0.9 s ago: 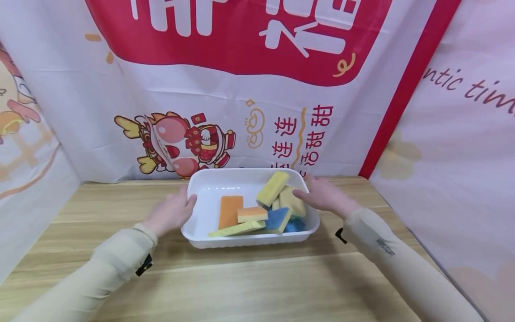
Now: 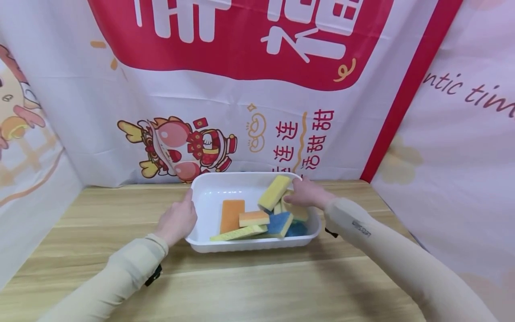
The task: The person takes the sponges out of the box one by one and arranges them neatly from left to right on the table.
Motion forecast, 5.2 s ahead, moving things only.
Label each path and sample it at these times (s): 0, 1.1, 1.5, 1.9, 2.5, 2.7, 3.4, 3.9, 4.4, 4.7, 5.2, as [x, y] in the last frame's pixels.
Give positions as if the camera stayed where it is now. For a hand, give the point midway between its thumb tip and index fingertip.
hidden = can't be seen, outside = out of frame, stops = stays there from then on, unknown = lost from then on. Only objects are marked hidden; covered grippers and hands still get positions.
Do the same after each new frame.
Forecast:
right hand: [284, 191] [276, 199] [275, 196] [273, 199] [274, 202] stops

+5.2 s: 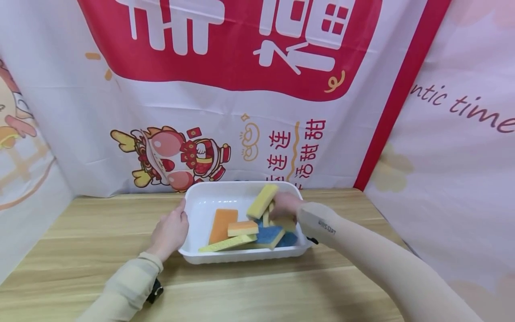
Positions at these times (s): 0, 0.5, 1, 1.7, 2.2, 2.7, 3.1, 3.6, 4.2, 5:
large pale yellow sponge: [284, 221] [283, 221] [283, 220] [284, 220] [288, 213] [287, 205] [278, 210] [264, 226] [229, 249] [196, 287]
right hand: [266, 211] [265, 211] [265, 211] [266, 209] [272, 201] [273, 192] [268, 192] [254, 209] [223, 232] [190, 276]

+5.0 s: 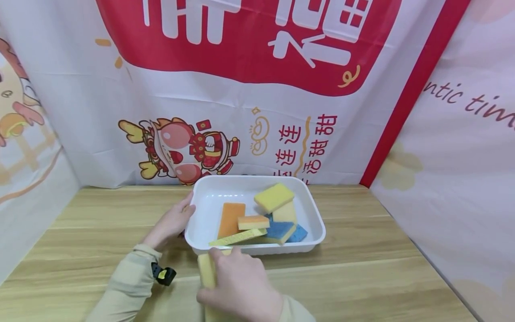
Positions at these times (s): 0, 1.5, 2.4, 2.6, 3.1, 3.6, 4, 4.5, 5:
large pale yellow sponge: [211, 282] [203, 293] [202, 300] [201, 302] [200, 305] [199, 306] [196, 301] [194, 295] [193, 292]
right hand: [204, 271] [200, 289] [199, 287] [198, 286] [197, 287] [195, 287] [193, 288] [190, 289] [188, 287]

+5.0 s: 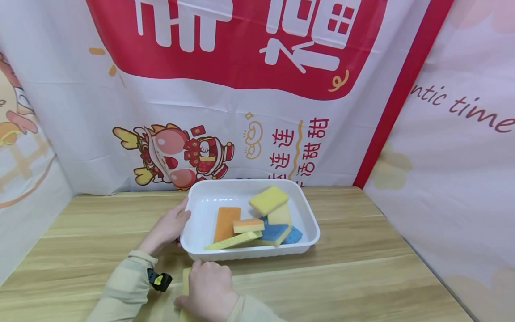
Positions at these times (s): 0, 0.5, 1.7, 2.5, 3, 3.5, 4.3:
large pale yellow sponge: [189, 296] [189, 294] [199, 292] stops
right hand: [184, 291] [185, 290] [231, 206] [228, 218] [229, 221] unknown

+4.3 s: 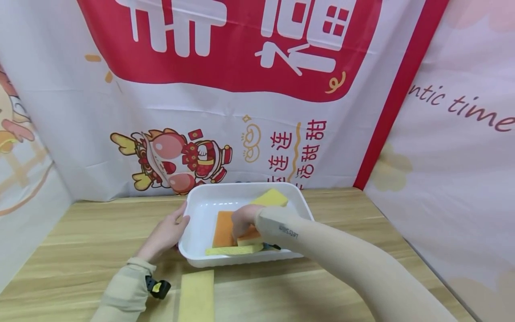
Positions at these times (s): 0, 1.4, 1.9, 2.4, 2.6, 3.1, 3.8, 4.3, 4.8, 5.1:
orange-topped sponge: [249, 234] hidden [250, 236] [251, 235] [251, 235] [252, 234] [251, 230] [246, 215] [242, 221] [239, 225]

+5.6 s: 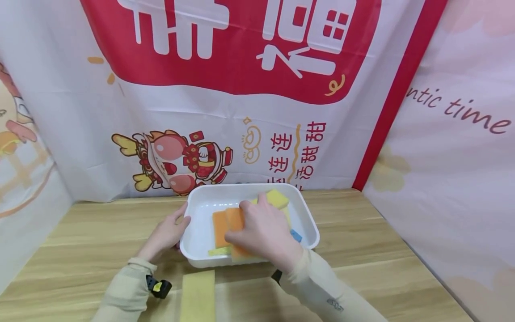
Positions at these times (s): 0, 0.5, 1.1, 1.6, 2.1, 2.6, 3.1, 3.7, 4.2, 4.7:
orange-topped sponge: [240, 236] [236, 251] [233, 265] [227, 282] [225, 287] [226, 290] stops
right hand: [234, 227] [231, 238] [227, 253] [219, 269] [219, 285] [223, 296] stops

